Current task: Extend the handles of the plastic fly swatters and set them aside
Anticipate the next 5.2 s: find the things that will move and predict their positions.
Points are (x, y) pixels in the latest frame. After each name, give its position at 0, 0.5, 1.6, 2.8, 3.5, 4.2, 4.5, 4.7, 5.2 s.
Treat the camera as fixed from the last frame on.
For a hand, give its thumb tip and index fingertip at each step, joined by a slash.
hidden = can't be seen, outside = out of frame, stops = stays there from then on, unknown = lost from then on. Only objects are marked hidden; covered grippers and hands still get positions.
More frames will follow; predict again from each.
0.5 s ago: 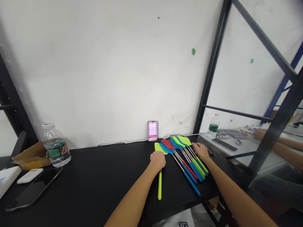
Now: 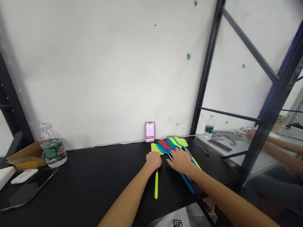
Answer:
lime green fly swatter (mesh head): hidden (146, 152) (145, 142) (165, 137) (150, 145) (144, 148) (145, 145) (145, 145) (166, 141)
lime green handle grip: hidden (133, 199) hidden hidden (105, 175) stops
telescopic metal rod: hidden (140, 177) hidden (145, 156) (133, 177) (128, 182) (128, 180) (129, 178) (127, 180)
right hand: (168, 158)/(174, 155) (173, 152)/(172, 152) (138, 148)/(135, 157) (155, 140)/(153, 147) (145, 147)/(144, 155) (139, 152)/(140, 157) (140, 148)/(140, 152) (140, 147)/(142, 152) (160, 143)/(160, 146)

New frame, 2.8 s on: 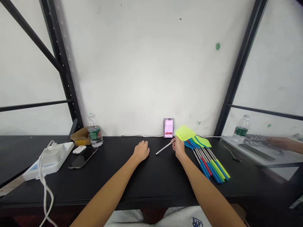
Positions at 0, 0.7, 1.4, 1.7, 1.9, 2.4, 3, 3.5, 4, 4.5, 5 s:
lime green fly swatter (mesh head): (185, 133) (169, 138) (164, 141) (165, 137) (165, 137) (186, 137) (164, 143) (163, 143) (163, 143) (162, 142) (164, 141)
telescopic metal rod: (164, 148) (153, 164) (149, 167) (149, 165) (150, 163) (148, 165) (148, 161) (155, 153) stops
left hand: (149, 148)/(148, 147) (163, 152)/(161, 155) (161, 149)/(158, 157) (162, 146)/(159, 153) (163, 146)/(159, 152) (159, 148)/(157, 155) (155, 152)/(154, 155) (156, 154)/(154, 155) stops
right hand: (175, 135)/(172, 141) (164, 140)/(163, 147) (158, 144)/(160, 148) (160, 140)/(160, 143) (160, 139)/(162, 144) (179, 139)/(179, 141) (167, 147)/(168, 149) (166, 148)/(167, 149) (166, 148)/(168, 151) (166, 145)/(167, 149) (166, 146)/(166, 148)

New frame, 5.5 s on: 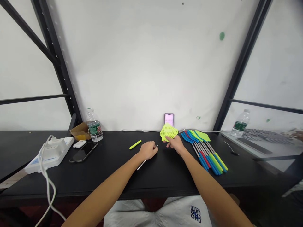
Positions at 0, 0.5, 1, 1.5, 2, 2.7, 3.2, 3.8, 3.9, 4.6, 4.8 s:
lime green fly swatter (mesh head): (169, 132) (167, 133) (166, 134) (167, 134) (166, 135) (166, 134) (166, 134) (166, 134) (167, 135) (176, 132) (177, 132)
telescopic metal rod: (146, 160) (148, 160) (148, 160) (148, 160) (148, 161) (147, 160) (147, 161) (149, 161) (149, 161) (161, 143) (162, 142)
right hand: (165, 138)/(165, 137) (165, 135)/(167, 140) (164, 137)/(165, 139) (164, 137)/(166, 140) (164, 138)/(166, 142) (164, 137)/(165, 143) (164, 138)/(166, 144) (159, 140)/(162, 147) (159, 140)/(162, 147) (164, 136)/(168, 141) (165, 135)/(169, 140)

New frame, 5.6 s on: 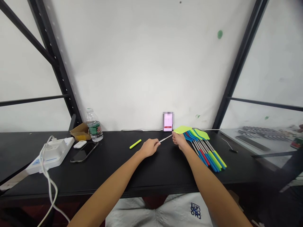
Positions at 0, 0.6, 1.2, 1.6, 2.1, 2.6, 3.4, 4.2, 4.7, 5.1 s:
lime green fly swatter (mesh head): (183, 129) hidden hidden (192, 130) (192, 130) (188, 130) (184, 129) (181, 132) (183, 130) (183, 129)
lime green handle grip: (135, 144) (139, 141) (147, 142) (149, 142) (151, 143) (153, 143) (156, 142) stops
left hand: (160, 143)/(158, 147) (141, 140)/(137, 138) (147, 142)/(146, 143) (148, 142)/(147, 143) (151, 143)/(151, 145) (153, 143)/(153, 146) (156, 142)/(156, 146) (155, 143)/(155, 146) (158, 143)/(156, 146) (158, 143)/(156, 147)

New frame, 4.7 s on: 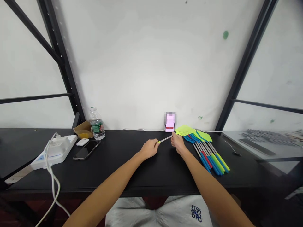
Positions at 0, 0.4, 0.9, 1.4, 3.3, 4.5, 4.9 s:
lime green fly swatter (mesh head): (185, 131) (186, 130) (176, 131) (169, 128) hidden (133, 134) (133, 134)
lime green handle grip: (158, 143) (157, 143) hidden hidden hidden hidden (127, 153)
telescopic metal rod: (166, 139) (166, 139) (162, 142) (160, 137) hidden hidden (130, 143)
blue fly swatter: (187, 139) (187, 139) (187, 139) (187, 139) (178, 137) (157, 139) (157, 138)
right hand: (171, 131)/(176, 138) (171, 132)/(176, 139) (164, 136)/(166, 144) (164, 136)/(165, 143) (181, 142)/(186, 138) (163, 144)/(165, 145) (163, 141)/(166, 143)

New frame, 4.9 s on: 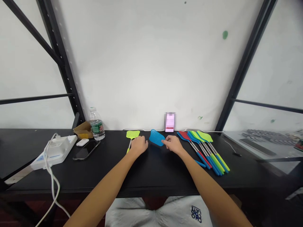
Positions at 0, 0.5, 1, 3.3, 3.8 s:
blue fly swatter: (157, 138) (157, 131) (174, 114) (186, 130) (191, 131)
left hand: (146, 141)/(144, 142) (149, 143)/(147, 144) (161, 151)/(158, 152) (155, 143)/(153, 144) (153, 143)/(151, 144)
right hand: (163, 141)/(166, 143) (163, 134)/(168, 138) (178, 122)/(183, 128) (176, 131)/(172, 134) (181, 132)/(176, 134)

